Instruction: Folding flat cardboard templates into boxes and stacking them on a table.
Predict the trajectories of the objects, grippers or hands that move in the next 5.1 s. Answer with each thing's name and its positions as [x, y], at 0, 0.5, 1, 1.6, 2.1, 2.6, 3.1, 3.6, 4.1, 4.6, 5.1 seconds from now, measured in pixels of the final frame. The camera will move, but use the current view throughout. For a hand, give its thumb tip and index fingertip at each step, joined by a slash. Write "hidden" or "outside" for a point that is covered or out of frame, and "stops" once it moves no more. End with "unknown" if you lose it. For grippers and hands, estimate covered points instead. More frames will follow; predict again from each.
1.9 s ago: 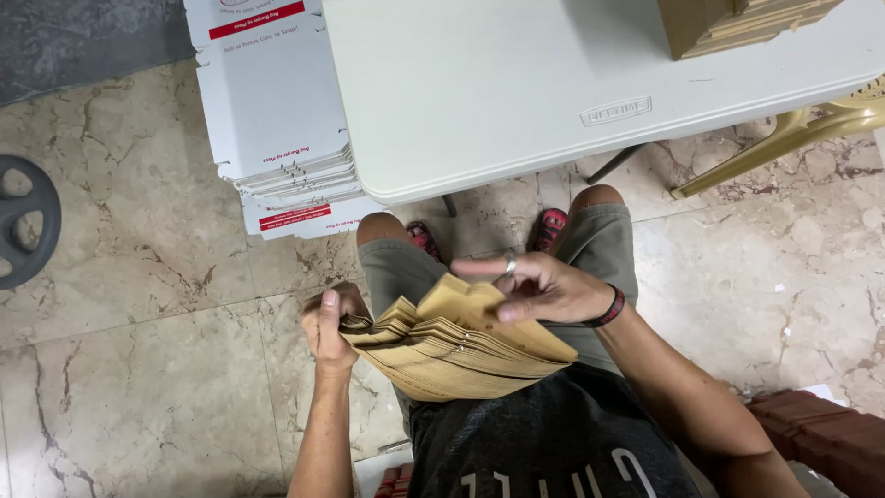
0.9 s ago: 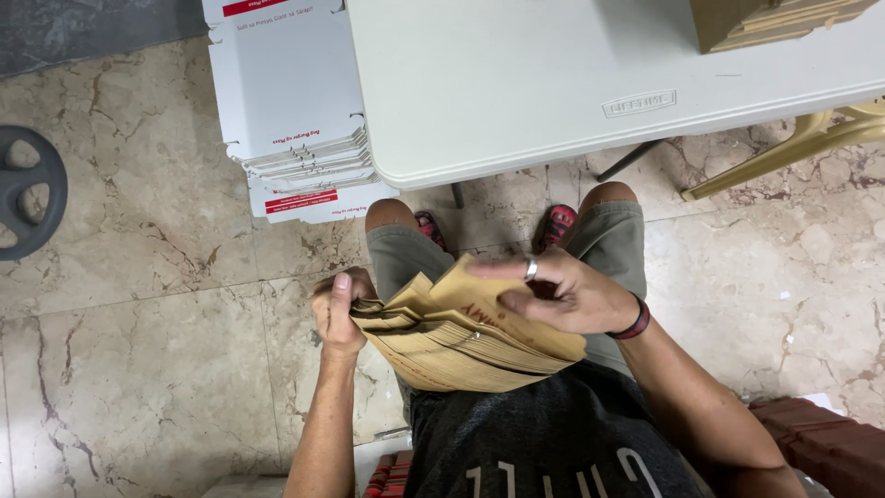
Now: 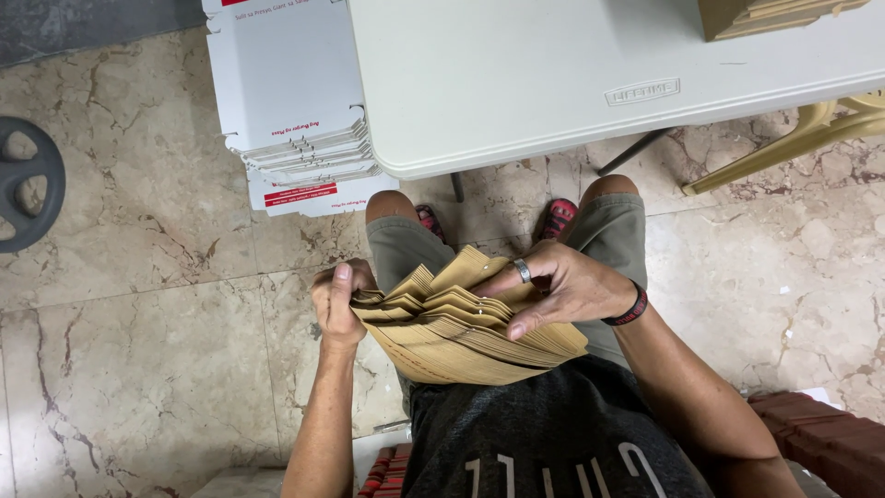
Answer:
bundle of brown cardboard templates: [467, 325] [459, 325] [464, 323] [459, 322] [458, 319] [450, 318] [448, 316] [446, 316] [446, 318] [444, 320] [444, 326]
left hand: [343, 266]/[370, 310] [345, 266]/[371, 310] [346, 266]/[370, 309] [344, 261]/[370, 304] [339, 256]/[361, 297] [340, 253]/[357, 293] [334, 262]/[359, 300] stops
right hand: [507, 343]/[471, 299] [505, 354]/[468, 298] [504, 338]/[472, 293] [495, 316]/[459, 297] [485, 315]/[454, 278] [479, 288]/[451, 268] [472, 315]/[445, 280] [472, 294]/[440, 274] [466, 336]/[433, 275] [469, 333]/[435, 277] [465, 303]/[436, 284]

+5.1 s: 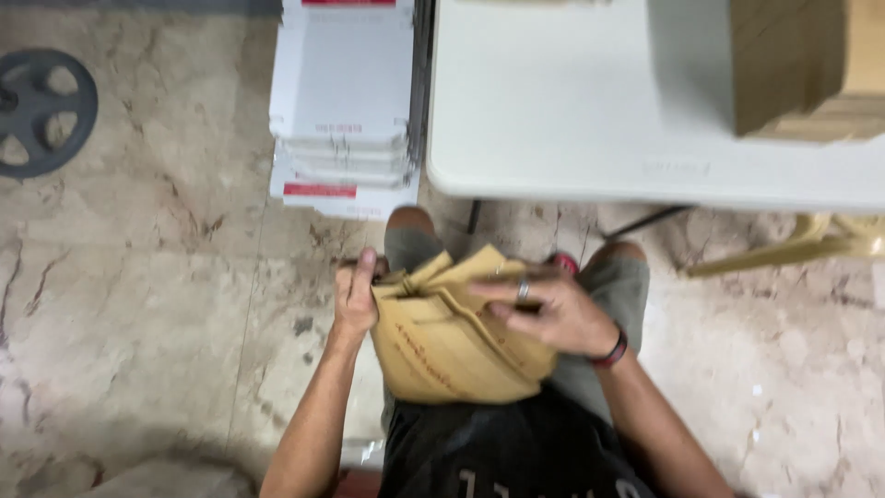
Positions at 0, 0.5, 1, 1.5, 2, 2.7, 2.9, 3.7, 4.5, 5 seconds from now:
right hand: [489, 312]/[469, 287] [502, 310]/[473, 288] [477, 342]/[467, 285] [475, 351]/[469, 280] [480, 347]/[471, 280] [498, 292]/[474, 276] [498, 290]/[468, 279] [478, 343]/[466, 280] [477, 328]/[465, 281] [469, 351]/[463, 285]

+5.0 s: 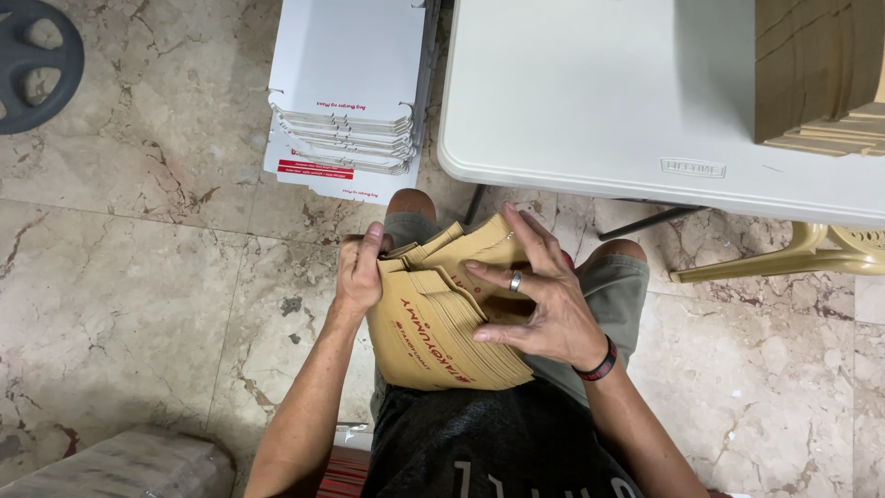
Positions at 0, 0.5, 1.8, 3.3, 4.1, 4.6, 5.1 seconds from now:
bundle of brown cardboard templates: [448, 311] [450, 311] [458, 333] [459, 324] stops
left hand: [376, 230]/[385, 273] [378, 231]/[388, 277] [396, 222]/[408, 259] [401, 226]/[402, 272] stops
right hand: [472, 340]/[470, 272] [477, 334]/[472, 272] [496, 350]/[494, 276] [496, 296]/[469, 276] [473, 344]/[467, 283] [485, 325]/[474, 282] [464, 356]/[458, 286]

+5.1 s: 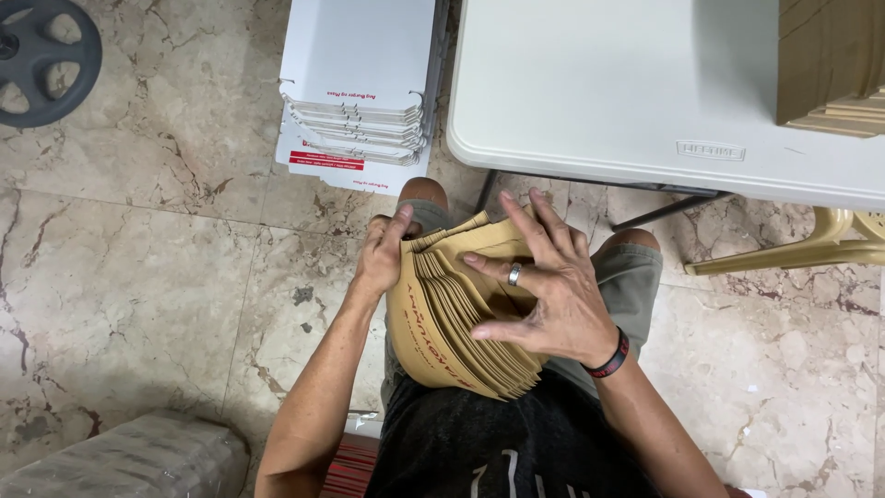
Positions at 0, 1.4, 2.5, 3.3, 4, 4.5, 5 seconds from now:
bundle of brown cardboard templates: [463, 307] [462, 306] [460, 309] [582, 115] [581, 135] stops
left hand: [408, 206]/[411, 258] [411, 208]/[425, 245] [408, 212]/[414, 246] outside outside outside [666, 66]/[732, 21]
right hand: [472, 335]/[466, 266] [467, 334]/[462, 266] [478, 305]/[471, 270] [661, 64]/[670, 28] [744, 265]/[768, 240] [843, 240]/[852, 217] outside

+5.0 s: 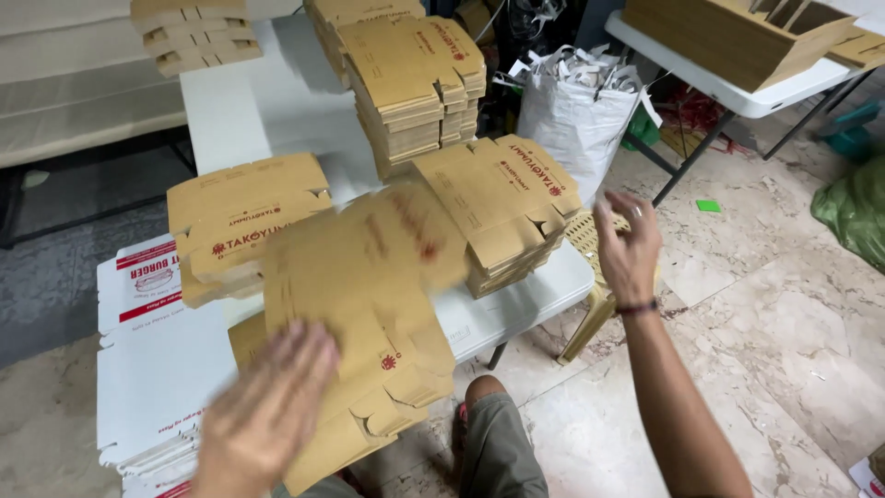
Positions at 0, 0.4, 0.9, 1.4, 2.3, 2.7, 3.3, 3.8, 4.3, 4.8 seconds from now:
single brown cardboard template: [362, 284] [354, 343] [343, 362] stops
bundle of brown cardboard templates: [498, 194] [498, 194] [494, 195] [493, 195] [474, 151] [334, 293] [322, 309] [326, 312] [484, 463] outside
left hand: [327, 370]/[330, 350] [358, 435]/[352, 404] [447, 278]/[419, 241] [489, 249]/[448, 221] [415, 249]/[366, 208] [250, 344]/[166, 271] [246, 357]/[195, 290] [102, 428]/[149, 328] [434, 471]/[437, 437] outside
right hand: [598, 203]/[605, 194] [529, 178]/[555, 167] [525, 179]/[549, 166] [527, 182]/[554, 164] [501, 125]/[502, 127] [307, 305]/[333, 268] [264, 303]/[306, 257] [351, 319]/[404, 296] [541, 441]/[543, 394] outside/[393, 497]

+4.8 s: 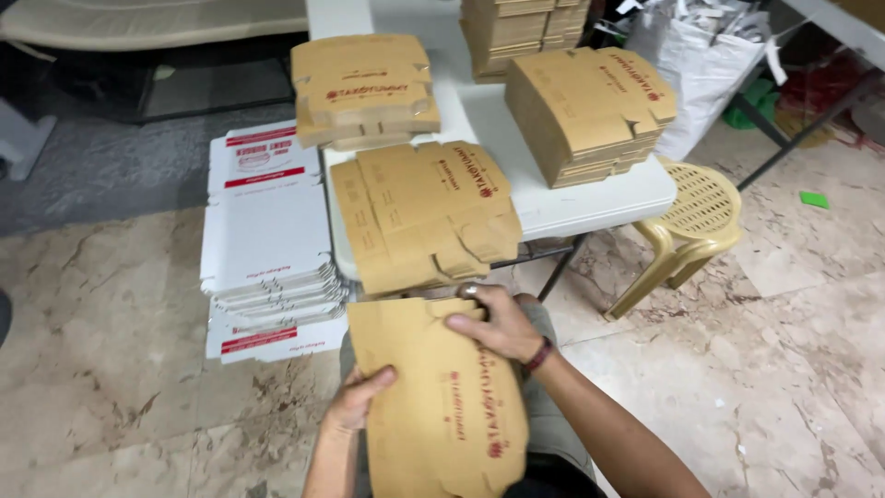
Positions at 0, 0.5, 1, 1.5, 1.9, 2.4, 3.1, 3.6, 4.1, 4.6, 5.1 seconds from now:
bundle of brown cardboard templates: [437, 398] [397, 432] [406, 420] [403, 409] [391, 416] [394, 408] [394, 409] [395, 417] [392, 416] [391, 404] [389, 400]
left hand: [392, 374]/[393, 336] [340, 332]/[345, 380] [329, 330]/[349, 375] [297, 348]/[315, 389] [275, 363]/[298, 408] [275, 366]/[297, 411] [277, 364]/[299, 408] [278, 363]/[302, 404] [267, 358]/[294, 397] [267, 352]/[293, 391] [262, 364]/[292, 406]
right hand: [447, 319]/[456, 310] [355, 380]/[390, 364] [354, 386]/[382, 368] [453, 385]/[435, 373] [435, 393]/[428, 395] [431, 369]/[414, 371] [428, 373]/[405, 344] [426, 403]/[407, 379] [417, 372]/[396, 339] [423, 382]/[403, 358] [420, 386]/[397, 364]

